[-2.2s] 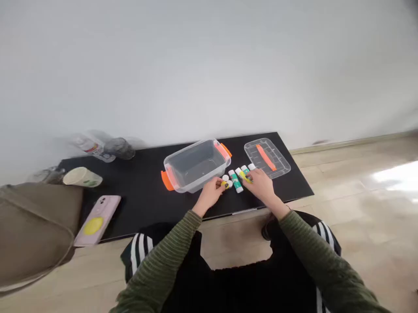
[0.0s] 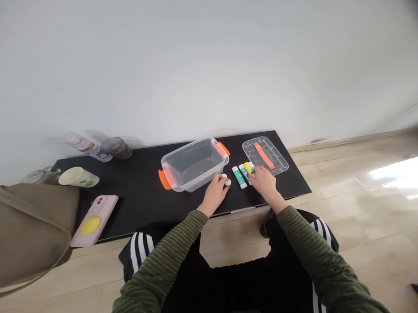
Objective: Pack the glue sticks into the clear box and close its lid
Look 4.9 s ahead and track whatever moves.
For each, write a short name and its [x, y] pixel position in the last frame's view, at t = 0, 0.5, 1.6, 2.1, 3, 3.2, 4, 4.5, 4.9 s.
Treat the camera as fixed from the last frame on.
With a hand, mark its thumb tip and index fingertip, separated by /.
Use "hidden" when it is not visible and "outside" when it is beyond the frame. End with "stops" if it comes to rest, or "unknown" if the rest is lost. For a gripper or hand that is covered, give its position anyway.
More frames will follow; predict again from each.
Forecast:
yellow glue stick: [249, 170] [236, 173] stops
green and white glue stick: [239, 177] [239, 177] [239, 177] [239, 177] [239, 177] [239, 177] [239, 177] [239, 177] [228, 177]
green and white glue stick: [245, 174] [244, 175] [237, 178] [234, 181] [236, 175] [247, 168] [255, 164] [248, 167] [249, 168]
left hand: [228, 187]/[230, 182] [228, 187]/[229, 184] [223, 175]/[222, 177] [224, 176]/[221, 176] [225, 177]/[226, 172] [222, 183]/[226, 174] [225, 189]/[230, 178] [227, 191]/[232, 179] [228, 190]/[234, 179]
right hand: [250, 174]/[253, 172] [247, 177]/[249, 172] [240, 185]/[240, 178] [240, 187]/[238, 179] [242, 179]/[242, 185] [250, 172]/[252, 171] [258, 172]/[260, 170] [252, 171]/[254, 167] [233, 185]/[233, 180]

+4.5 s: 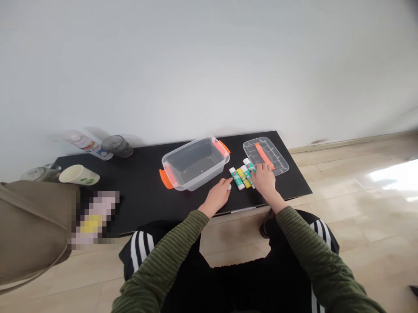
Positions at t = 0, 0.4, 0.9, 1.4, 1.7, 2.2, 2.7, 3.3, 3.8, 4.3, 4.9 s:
green and white glue stick: [236, 178] [232, 177] [234, 178] [236, 174] [234, 178] [233, 179] [233, 182] [236, 181] [231, 180] [242, 178] [213, 183]
white glue stick cap: [229, 186] [228, 185] [226, 184] [225, 177] [221, 175] [223, 176] hidden hidden hidden hidden hidden
left hand: [228, 190]/[234, 179] [229, 190]/[235, 179] [226, 187]/[229, 180] [226, 175]/[224, 175] [222, 174]/[222, 173] [221, 173]/[222, 169] [224, 175]/[224, 170] [225, 177]/[227, 172] [226, 177]/[226, 172] [169, 171]/[158, 157] unknown
right hand: [253, 171]/[255, 167] [234, 185]/[234, 180] [235, 185]/[237, 180] [241, 182]/[240, 176] [240, 185]/[237, 177] [240, 187]/[235, 178] [238, 189]/[233, 179] [234, 184]/[232, 180] [236, 178]/[234, 182] [250, 174]/[255, 183] [223, 189]/[219, 178]

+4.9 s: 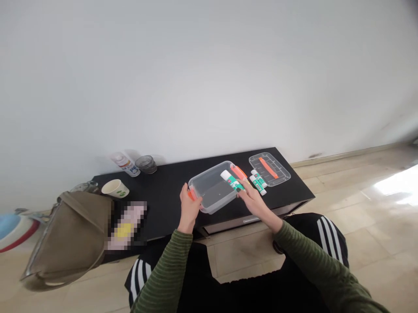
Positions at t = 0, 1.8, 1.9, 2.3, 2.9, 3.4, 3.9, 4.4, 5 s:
yellow glue stick: hidden [252, 180] [252, 181] [247, 164] [213, 201] stops
green and white glue stick: [233, 182] [207, 203] stops
green and white glue stick: [257, 184] [257, 184] [257, 184] [257, 184] [257, 184] [257, 184] [256, 180] [255, 182] [219, 185]
right hand: [238, 190]/[233, 183] [251, 193]/[254, 192] [251, 193]/[254, 192] [247, 175]/[248, 174] [218, 204]/[220, 198] [216, 193]/[215, 194] [258, 183]/[259, 179] [256, 185]/[258, 183] [222, 189]/[225, 186]

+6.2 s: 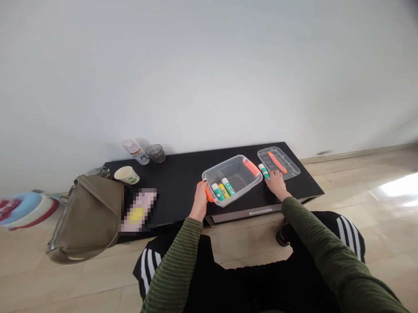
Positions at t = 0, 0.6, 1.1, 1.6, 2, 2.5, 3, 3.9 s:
clear plastic box with orange latches: [232, 180] [232, 180] [233, 179] [233, 180] [236, 178] [239, 174] [243, 168] [243, 169]
clear lid with orange handle: [278, 163] [278, 163] [278, 163] [278, 163] [278, 163] [278, 163] [280, 161] [288, 147]
green and white glue stick: [265, 172] [270, 161] [237, 175] [233, 184] [270, 154] stops
left hand: [206, 181]/[207, 185] [207, 181]/[208, 185] [208, 181]/[209, 184] [209, 181]/[210, 184] [213, 177]/[213, 180] [217, 169]/[217, 173] [221, 164]/[221, 168] [222, 163]/[221, 167]
right hand: [267, 179]/[268, 174] [269, 169]/[269, 167] [240, 178]/[241, 177] [240, 183]/[239, 182] [255, 168]/[251, 160] [260, 166]/[259, 165] [271, 160]/[266, 164] [321, 152]/[315, 152]

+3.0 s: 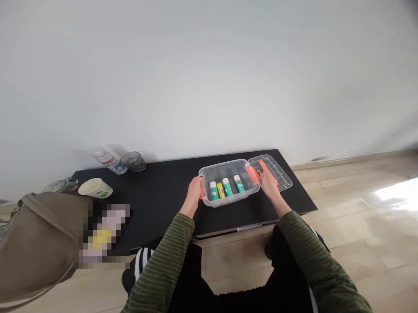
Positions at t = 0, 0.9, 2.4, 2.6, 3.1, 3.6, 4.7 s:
clear plastic box with orange latches: [229, 182] [229, 182] [235, 190] [235, 189] [235, 190] [234, 191] [225, 199]
clear lid with orange handle: [270, 173] [280, 158] [235, 184] [235, 184] [235, 185] [234, 185] [224, 195]
left hand: [204, 177]/[205, 181] [205, 176]/[205, 180] [213, 178]/[210, 180] [213, 181]/[208, 182] [212, 184]/[210, 187] [209, 185]/[206, 190] [197, 197]/[197, 201]
right hand: [261, 173]/[256, 175] [315, 166]/[309, 166] [254, 162]/[252, 169] [254, 164]/[253, 170] [255, 181]/[256, 177] [256, 182]/[255, 171] [248, 234]/[248, 233]

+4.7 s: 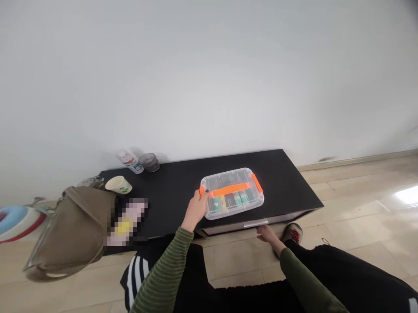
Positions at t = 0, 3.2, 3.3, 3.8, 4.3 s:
clear plastic box with orange latches: [231, 195] [233, 236] [233, 236] hidden hidden
clear lid with orange handle: [231, 190] [233, 228] [233, 228] hidden hidden
white cabinet drawer: [255, 223] [263, 250] [263, 247] [255, 224] [259, 232]
left hand: [206, 192]/[205, 197] [226, 263]/[231, 258] [226, 264]/[231, 259] [225, 266]/[231, 262] [217, 306]/[229, 259]

